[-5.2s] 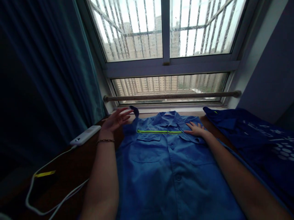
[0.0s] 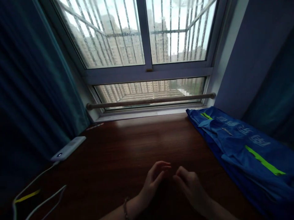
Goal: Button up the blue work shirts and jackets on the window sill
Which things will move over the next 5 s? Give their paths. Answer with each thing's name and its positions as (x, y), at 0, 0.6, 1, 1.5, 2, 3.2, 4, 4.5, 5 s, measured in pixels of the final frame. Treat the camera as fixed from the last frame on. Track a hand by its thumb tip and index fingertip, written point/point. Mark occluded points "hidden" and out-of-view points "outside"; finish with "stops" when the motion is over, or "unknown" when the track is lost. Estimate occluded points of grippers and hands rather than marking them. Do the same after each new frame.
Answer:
left hand: (164, 172)/(167, 165) (162, 187)/(170, 179) (164, 185)/(170, 184) (162, 183)/(169, 182) stops
right hand: (173, 175)/(176, 183) (151, 199)/(152, 198) unknown

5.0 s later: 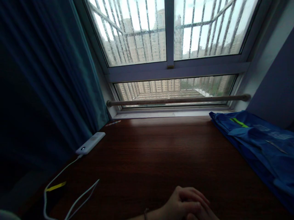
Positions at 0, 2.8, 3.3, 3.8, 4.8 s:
light blue button-up work shirt: (266, 145) (266, 145) outside outside hidden

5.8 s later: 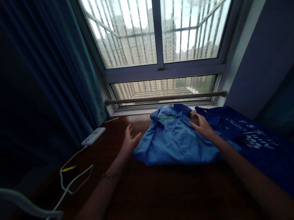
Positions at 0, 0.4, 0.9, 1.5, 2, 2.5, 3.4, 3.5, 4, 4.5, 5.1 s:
light blue button-up work shirt: (177, 139) (179, 136) (182, 152) (177, 159) (175, 156) (167, 159) (164, 161) (163, 161) (163, 153) stops
left hand: (140, 132)/(131, 125) (145, 153)/(145, 146) (122, 140)/(119, 146) (167, 131)/(166, 127) (150, 129)/(148, 125) (145, 135)/(143, 130) (147, 131)/(148, 130) (154, 128)/(154, 129) (159, 127)/(158, 126) stops
right hand: (190, 123)/(194, 114) (214, 153)/(208, 146) (219, 163)/(213, 158) (173, 134)/(175, 129) (176, 131)/(177, 127) (175, 126)/(175, 121) (168, 133)/(169, 128) (168, 133)/(169, 128) (164, 126)/(163, 126) (161, 124)/(160, 124) (159, 125)/(160, 124)

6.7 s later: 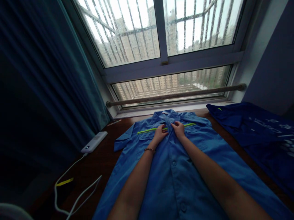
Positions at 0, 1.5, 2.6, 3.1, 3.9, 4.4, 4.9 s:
left hand: (168, 133)/(167, 126) (169, 135)/(169, 135) (173, 137)/(169, 133) (170, 137)/(168, 136) (170, 135)/(169, 136) (169, 136)/(169, 134) (172, 136)/(171, 132)
right hand: (172, 124)/(172, 123) (171, 136)/(171, 136) (172, 133)/(172, 134) (172, 135)/(171, 135) (171, 134)/(172, 134) (171, 138)/(170, 134) (173, 136)/(173, 131)

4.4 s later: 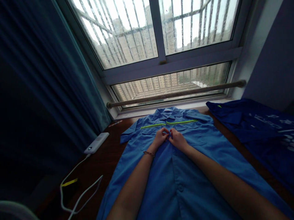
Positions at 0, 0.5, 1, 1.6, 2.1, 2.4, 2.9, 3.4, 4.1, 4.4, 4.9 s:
left hand: (170, 135)/(170, 133) (172, 135)/(171, 131) (171, 136)/(170, 132) (170, 135)/(168, 131) (165, 132)/(167, 131) (165, 130)/(168, 129) (174, 139)/(171, 143) (173, 141)/(170, 144) (174, 140)/(171, 143) (174, 140)/(173, 142) (178, 155)/(173, 154)
right hand: (171, 137)/(170, 133) (173, 135)/(173, 129) (174, 134)/(174, 131) (174, 132)/(175, 129) (178, 126)/(181, 123) (174, 142)/(172, 143) (173, 145)/(173, 144) (173, 145)/(170, 140) (175, 142)/(173, 140) (176, 141)/(174, 135) (180, 134)/(178, 131)

